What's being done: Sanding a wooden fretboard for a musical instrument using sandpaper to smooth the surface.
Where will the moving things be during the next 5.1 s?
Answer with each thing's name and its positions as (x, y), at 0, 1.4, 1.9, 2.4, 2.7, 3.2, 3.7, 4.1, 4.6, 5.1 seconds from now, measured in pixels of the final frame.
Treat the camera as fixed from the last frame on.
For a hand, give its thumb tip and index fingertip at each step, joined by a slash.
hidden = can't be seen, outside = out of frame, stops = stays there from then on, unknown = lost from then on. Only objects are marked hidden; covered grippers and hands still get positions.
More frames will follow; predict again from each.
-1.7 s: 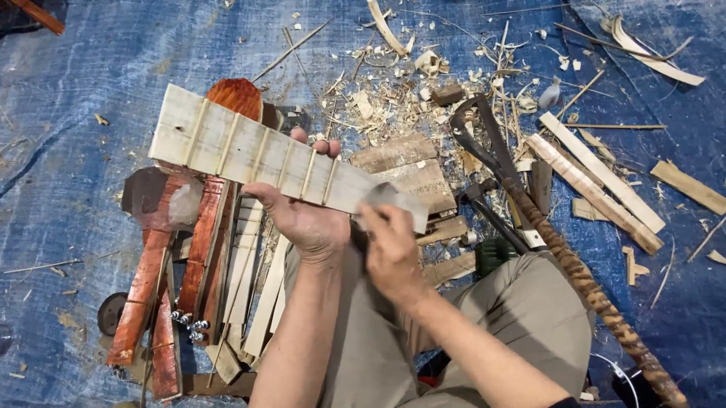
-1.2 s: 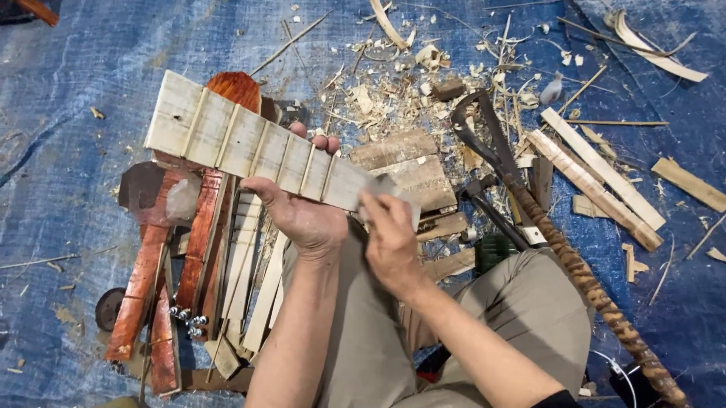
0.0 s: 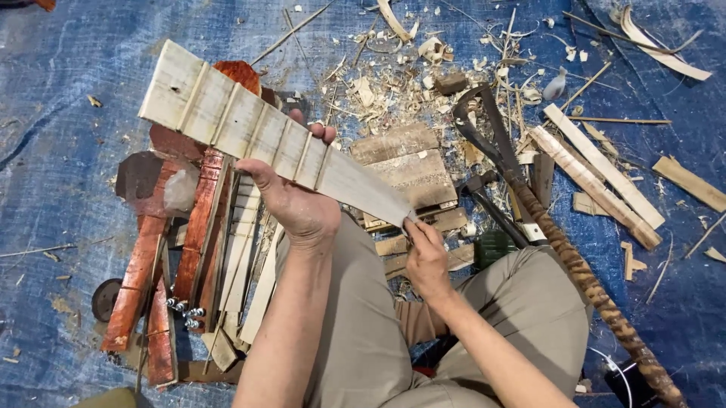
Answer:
pale wooden fretboard: (279, 143) (293, 147) (284, 142) (291, 141) (281, 144) (288, 144) (287, 140) (279, 141) (301, 163) (329, 154)
piece of sandpaper: (411, 222) (382, 200) (372, 176) (376, 171) (407, 218) (395, 219) (407, 221) (400, 220) (430, 253) (441, 219)
left hand: (228, 165)/(276, 111) (230, 159)/(302, 112) (241, 170)/(304, 118) (257, 170)/(302, 116) (233, 170)/(271, 110) (252, 169)/(297, 118) (234, 157)/(289, 110) (228, 159)/(280, 110) (221, 154)/(289, 110) (273, 149)/(342, 126)
right hand: (418, 241)/(404, 219) (382, 228)/(366, 217) (371, 199)/(349, 181) (375, 198)/(358, 173) (408, 228)/(401, 208) (399, 226)/(391, 204) (413, 243)/(397, 225) (399, 241)/(383, 236) (434, 267)/(446, 244) (434, 226)/(443, 213)

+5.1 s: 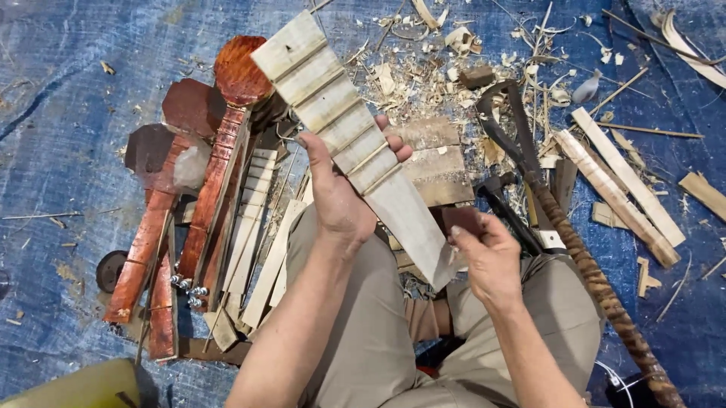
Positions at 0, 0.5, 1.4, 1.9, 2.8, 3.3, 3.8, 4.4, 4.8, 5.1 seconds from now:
pale wooden fretboard: (357, 147) (357, 140) (359, 133) (359, 133) (366, 140) (349, 146) (369, 139) (373, 139) (378, 164) (373, 142)
piece of sandpaper: (461, 222) (413, 183) (407, 173) (407, 174) (415, 169) (418, 168) (416, 175) (424, 167) (449, 165) (431, 178)
left hand: (301, 137)/(373, 118) (313, 155)/(371, 127) (315, 146)/(377, 122) (317, 146)/(377, 123) (324, 162)/(377, 130) (303, 166)/(354, 131) (324, 152)/(375, 125) (324, 156)/(383, 125) (320, 156)/(371, 124) (328, 157)/(372, 123)
right hand: (452, 229)/(463, 216) (407, 205)/(388, 199) (405, 195)/(376, 194) (401, 197)/(377, 196) (416, 194)/(388, 190) (415, 189)/(388, 181) (414, 192)/(391, 194) (422, 184)/(401, 188) (458, 184)/(435, 167) (432, 208)/(405, 199)

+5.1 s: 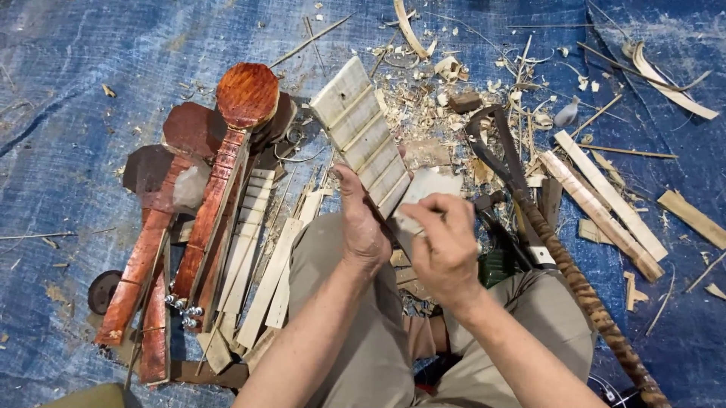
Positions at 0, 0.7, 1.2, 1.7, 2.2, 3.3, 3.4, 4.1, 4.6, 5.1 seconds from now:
pale wooden fretboard: (372, 156) (379, 171) (382, 156) (376, 156) (382, 157) (389, 162) (393, 166) (387, 157) (387, 156) (389, 192)
piece of sandpaper: (427, 190) (438, 185) (428, 190) (425, 188) (435, 175) (430, 187) (437, 185) (425, 175) (430, 174) (472, 204)
left hand: (330, 169)/(371, 139) (335, 168)/(382, 143) (338, 163)/(391, 149) (336, 170)/(383, 146) (342, 171)/(389, 146) (350, 173)/(394, 164) (355, 169)/(401, 159) (347, 165)/(388, 146) (350, 168)/(393, 147) (328, 169)/(381, 145)
right hand: (427, 218)/(402, 210) (428, 200)/(416, 201) (414, 215)/(399, 209) (417, 214)/(398, 209) (422, 204)/(406, 196) (428, 209)/(402, 206) (433, 206)/(408, 207) (410, 198)/(391, 205) (421, 194)/(399, 195) (481, 208)/(485, 192)

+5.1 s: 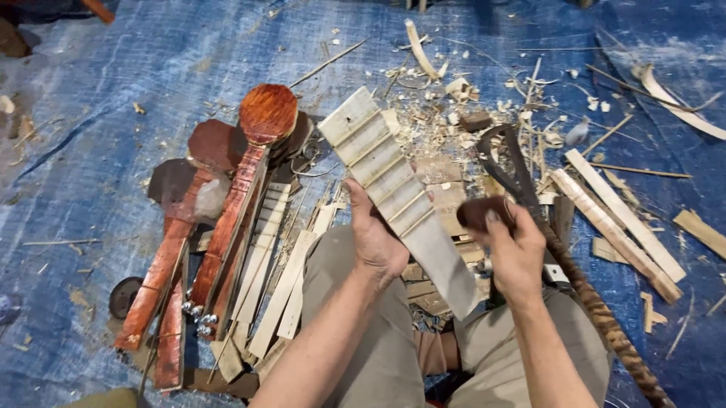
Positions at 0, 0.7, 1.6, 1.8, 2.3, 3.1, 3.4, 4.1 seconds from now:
pale wooden fretboard: (399, 201) (417, 218) (413, 215) (413, 214) (412, 212) (414, 214) (414, 216) (404, 212)
piece of sandpaper: (481, 214) (488, 246) (444, 215) (438, 213) (438, 206) (428, 217) (424, 223) (434, 207)
left hand: (342, 178)/(392, 156) (326, 171)/(397, 151) (352, 190)/(405, 163) (346, 196)/(400, 165) (349, 199)/(403, 166) (342, 203)/(401, 169) (336, 200)/(397, 168) (348, 201)/(399, 186)
right hand: (490, 217)/(493, 202) (491, 244)/(492, 240) (436, 248)/(427, 229) (433, 247)/(416, 223) (432, 229)/(418, 216) (422, 240)/(407, 230) (419, 249)/(402, 237) (419, 234)/(409, 224)

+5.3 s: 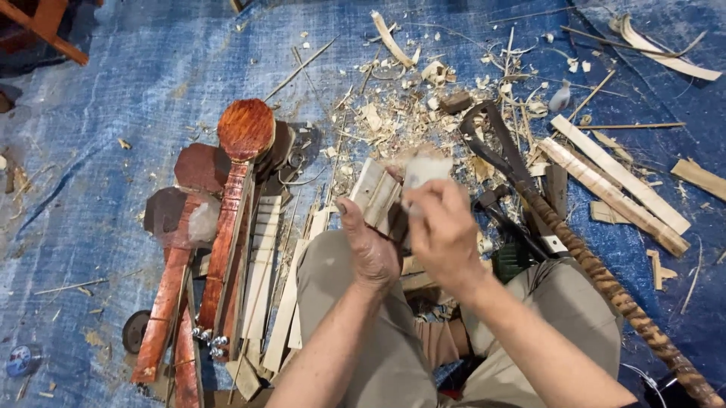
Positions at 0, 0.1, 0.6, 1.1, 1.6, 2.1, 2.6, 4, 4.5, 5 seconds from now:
pale wooden fretboard: (388, 207) (379, 202) (385, 203) (382, 199) (468, 222) (412, 138) (274, 163) (260, 176) stops
piece of sandpaper: (425, 177) (406, 201) (419, 194) (447, 264) (495, 190) (437, 168) (463, 190) (417, 193) (421, 188) (409, 212)
left hand: (327, 210)/(378, 174) (327, 206)/(377, 174) (334, 202)/(385, 170) (290, 203)/(332, 151) (321, 204)/(416, 178) (439, 211)/(451, 209) (352, 178)/(356, 155) (339, 185)/(343, 161) stops
right hand: (415, 202)/(404, 202) (394, 230)/(380, 228) (408, 225)/(392, 223) (469, 261)/(454, 248) (512, 173)/(499, 177) (452, 145)/(446, 152) (472, 206)/(474, 195) (421, 208)/(399, 208) (425, 205)/(407, 204) (405, 234)/(388, 237)

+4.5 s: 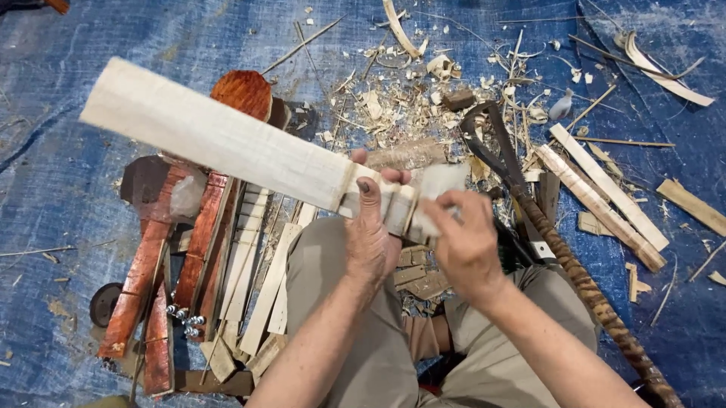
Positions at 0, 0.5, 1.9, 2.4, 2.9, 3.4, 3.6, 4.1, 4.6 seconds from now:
piece of sandpaper: (438, 189) (425, 215) (431, 198) (438, 194) (436, 196) (433, 197) (421, 219) (436, 191) (420, 218)
right hand: (440, 208)/(421, 205) (419, 237)/(400, 238) (434, 215)/(415, 219) (445, 215)/(421, 215) (436, 216)/(417, 215) (435, 217)/(414, 219) (418, 240)/(400, 241) (436, 208)/(419, 213) (419, 240)/(403, 246)

